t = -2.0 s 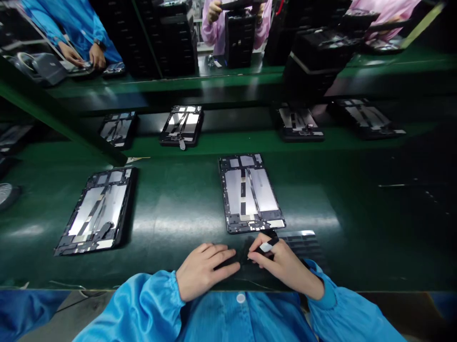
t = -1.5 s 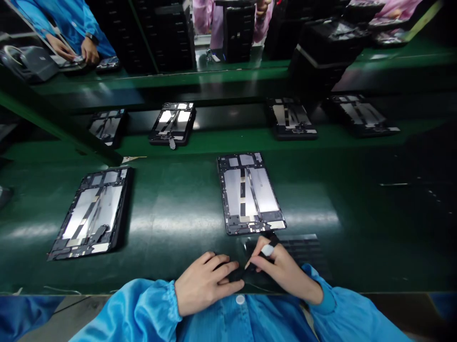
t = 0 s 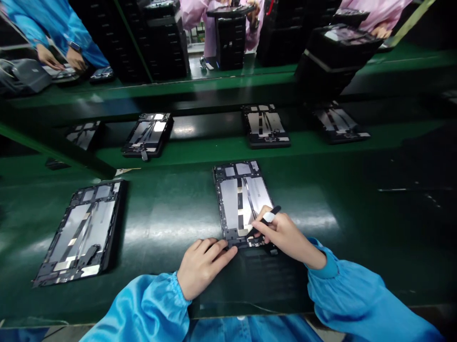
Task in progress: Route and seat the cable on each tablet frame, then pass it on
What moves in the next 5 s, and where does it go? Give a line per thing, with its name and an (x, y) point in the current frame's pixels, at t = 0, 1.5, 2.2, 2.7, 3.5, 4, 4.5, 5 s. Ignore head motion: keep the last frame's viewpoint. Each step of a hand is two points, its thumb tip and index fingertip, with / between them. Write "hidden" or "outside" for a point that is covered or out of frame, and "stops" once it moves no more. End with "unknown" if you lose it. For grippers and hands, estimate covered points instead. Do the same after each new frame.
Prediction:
black tweezers: (264, 220) (261, 223) (257, 215) (270, 209) (292, 232) (252, 250) (251, 248) (247, 247)
open tablet frame: (243, 201) (185, 172) (142, 132) stops
open tablet frame: (148, 135) (148, 135) (116, 127) (158, 154) (246, 210) (247, 202) stops
left hand: (223, 255)/(235, 248) (205, 201)/(211, 190) (112, 140)/(107, 144) unknown
right hand: (249, 223)/(254, 229) (253, 220)/(253, 229) (247, 215)/(244, 226) (265, 205)/(250, 201) (275, 244)/(272, 218) (243, 247)/(234, 245) (239, 243)/(230, 239) (239, 241)/(227, 237)

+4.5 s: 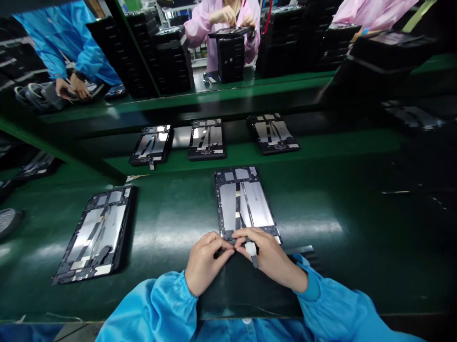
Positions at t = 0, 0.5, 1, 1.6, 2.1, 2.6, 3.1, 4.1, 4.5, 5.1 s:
black tweezers: (251, 249) (247, 248) (268, 256) (275, 253) (261, 254) (260, 254) (268, 239) (245, 221) (257, 221) (262, 227)
left hand: (232, 248)/(233, 250) (219, 256)/(233, 248) (220, 254)/(232, 245) (219, 256)/(231, 247) (231, 273)/(241, 263) (235, 297)/(240, 284) (233, 290)/(238, 278) (222, 256)/(228, 250) (218, 258)/(231, 248) (219, 257)/(232, 248)
right hand: (239, 244)/(231, 240) (240, 243)/(228, 238) (252, 250)/(240, 238) (258, 247)/(251, 247) (246, 252)/(241, 250) (245, 259)/(249, 261) (248, 241)/(251, 248) (231, 227)/(238, 229) (242, 224)/(248, 228) (249, 228)/(254, 234)

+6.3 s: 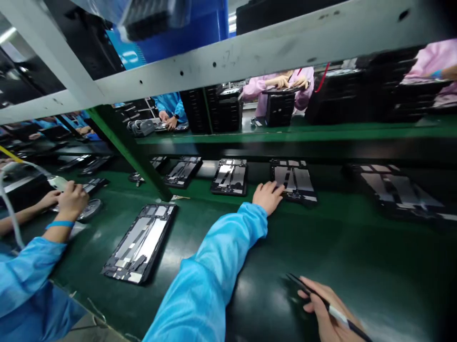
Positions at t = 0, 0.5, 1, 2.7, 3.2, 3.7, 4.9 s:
black tweezers: (328, 307) (317, 298) (307, 290) (303, 289) (304, 289) (316, 287) outside
open tablet frame: (293, 181) (259, 187) stops
open tablet frame: (183, 171) (182, 167) (205, 166) (129, 239) (132, 241) (213, 248) (287, 266)
open tablet frame: (231, 176) (231, 176) (231, 176) (129, 254) (134, 253) (136, 237) (136, 237)
left hand: (278, 190)/(277, 183) (174, 172)/(170, 175) (195, 168)/(194, 170) (107, 261)/(110, 258) (103, 269)/(94, 275) (183, 254)/(177, 246) (266, 316)/(266, 301)

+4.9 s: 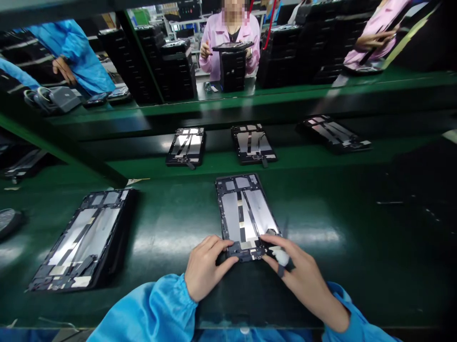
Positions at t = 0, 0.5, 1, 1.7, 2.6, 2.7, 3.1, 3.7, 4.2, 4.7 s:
black tweezers: (281, 256) (255, 252) (251, 256) (277, 263) (284, 258) (287, 257) (274, 265) (257, 273) (252, 231) (252, 232)
left hand: (234, 256)/(234, 246) (236, 260)/(239, 263) (226, 270)/(237, 258) (229, 268)/(240, 259) (227, 267)/(239, 259) (226, 269)/(239, 260) (228, 300)/(239, 294) (229, 300)/(240, 294) (229, 271)/(236, 264) (228, 271)/(235, 264)
right hand: (267, 254)/(262, 237) (246, 257)/(237, 249) (249, 258)/(235, 248) (265, 258)/(251, 248) (270, 255)/(265, 257) (270, 253)/(261, 252) (264, 260)/(260, 264) (245, 271)/(247, 279) (239, 241)/(246, 242) (239, 240)/(245, 244)

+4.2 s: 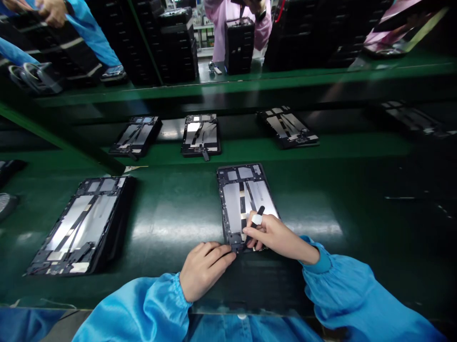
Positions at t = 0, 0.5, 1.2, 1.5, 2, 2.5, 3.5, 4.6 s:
black tweezers: (254, 222) (254, 223) (254, 223) (270, 226) (269, 228) (269, 228) (282, 214) (271, 211)
open tablet frame: (247, 204) (247, 204) (247, 204) (247, 204) (247, 204) (247, 204) (192, 146) (176, 135)
left hand: (228, 260)/(236, 254) (228, 261)/(235, 254) (226, 261)/(239, 252) (226, 261)/(239, 252) (227, 258)/(242, 251) (235, 258)/(249, 246) (176, 156)/(171, 153) unknown
right hand: (240, 232)/(247, 233) (240, 231)/(246, 235) (241, 229)/(247, 234) (256, 228)/(260, 238) (256, 228)/(260, 237) (256, 228)/(261, 238) (278, 209)/(269, 217) (265, 205)/(254, 206)

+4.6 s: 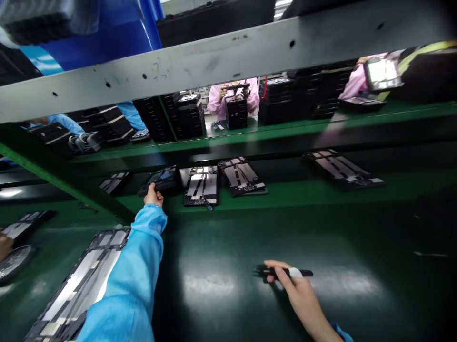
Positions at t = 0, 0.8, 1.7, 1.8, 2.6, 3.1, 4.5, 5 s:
black tweezers: (284, 273) (311, 293) outside (274, 341) (264, 333) (269, 337) outside outside
right hand: (276, 265)/(264, 264) (291, 301)/(289, 261) (267, 330)/(255, 319) (259, 326)/(248, 320) (271, 332)/(243, 314) (261, 325)/(244, 308) outside outside

